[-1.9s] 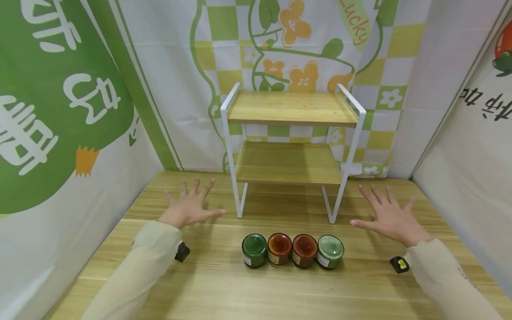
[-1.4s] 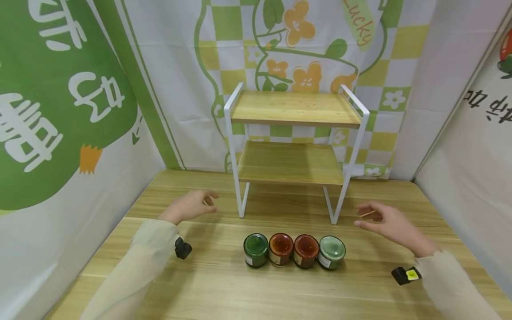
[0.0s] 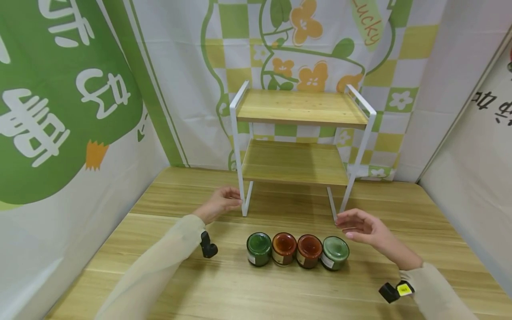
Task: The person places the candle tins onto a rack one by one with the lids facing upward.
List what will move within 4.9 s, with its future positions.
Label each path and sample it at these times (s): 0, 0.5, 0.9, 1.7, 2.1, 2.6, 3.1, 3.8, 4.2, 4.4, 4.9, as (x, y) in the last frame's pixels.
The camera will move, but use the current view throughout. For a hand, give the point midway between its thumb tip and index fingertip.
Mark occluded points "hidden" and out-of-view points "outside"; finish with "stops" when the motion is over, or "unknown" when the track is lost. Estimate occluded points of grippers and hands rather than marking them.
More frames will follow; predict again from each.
right hand: (334, 223) (335, 223) (335, 224) (342, 226) (338, 234) (332, 245) (328, 248) stops

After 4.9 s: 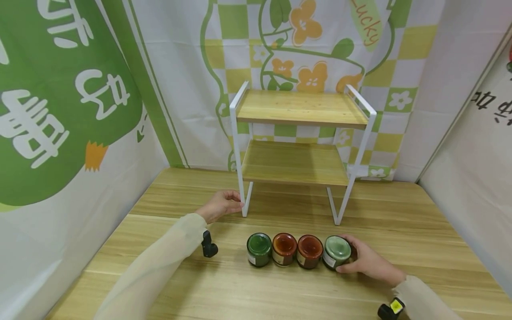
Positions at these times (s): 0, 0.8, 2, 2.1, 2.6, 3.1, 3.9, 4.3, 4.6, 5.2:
light green candle jar with black lid: (337, 253) (342, 222) (313, 195) (313, 194) (313, 191) (313, 190) (308, 147) (297, 103) (283, 84) (264, 85)
right hand: (326, 250) (329, 219) (305, 183) (305, 183) (305, 183) (305, 181) (301, 138) (290, 94) (276, 75) (256, 76)

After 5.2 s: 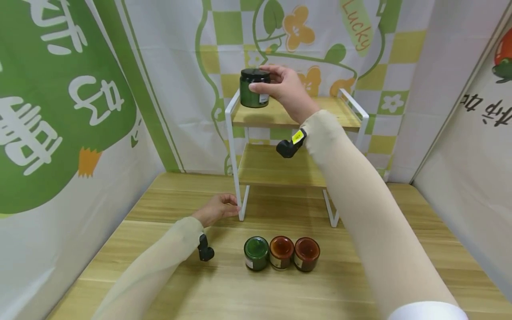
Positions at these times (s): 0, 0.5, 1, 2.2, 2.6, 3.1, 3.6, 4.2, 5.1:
light green candle jar with black lid: (254, 88) (248, 99) stops
right hand: (248, 80) (242, 91) (241, 94) (250, 82) (266, 78) (283, 109) (306, 170) (315, 213) (304, 245)

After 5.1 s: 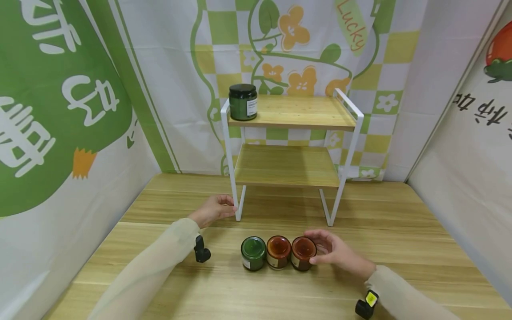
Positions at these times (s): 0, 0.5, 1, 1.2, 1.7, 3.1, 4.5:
amber candle jar with black lid: (303, 253) (304, 253) (303, 254) (304, 254) (303, 254) (317, 219) (311, 210)
right hand: (300, 244) (296, 249) (294, 250) (294, 251) (293, 252) (305, 216) (300, 202)

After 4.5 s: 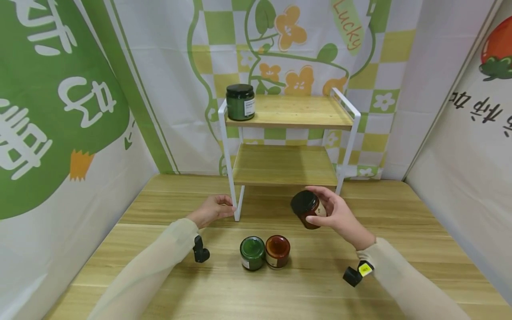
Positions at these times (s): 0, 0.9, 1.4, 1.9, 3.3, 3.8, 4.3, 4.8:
amber candle jar with black lid: (309, 209) (308, 208) (308, 205) (307, 193) (293, 108) (281, 89) (273, 89) (273, 95)
right hand: (298, 201) (299, 201) (300, 199) (298, 187) (286, 102) (274, 83) (266, 83) (265, 89)

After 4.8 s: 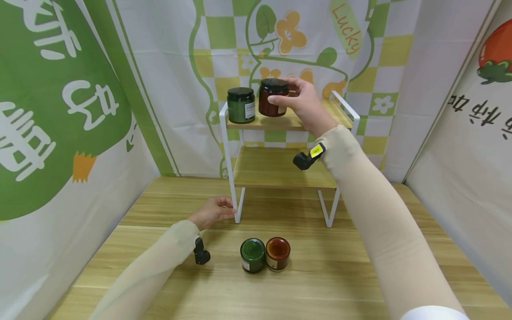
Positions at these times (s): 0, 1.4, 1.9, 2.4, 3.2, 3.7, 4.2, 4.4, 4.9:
right hand: (265, 92) (262, 100) (261, 101) (262, 100) (285, 88) (304, 102) (300, 159) (296, 177) (286, 212)

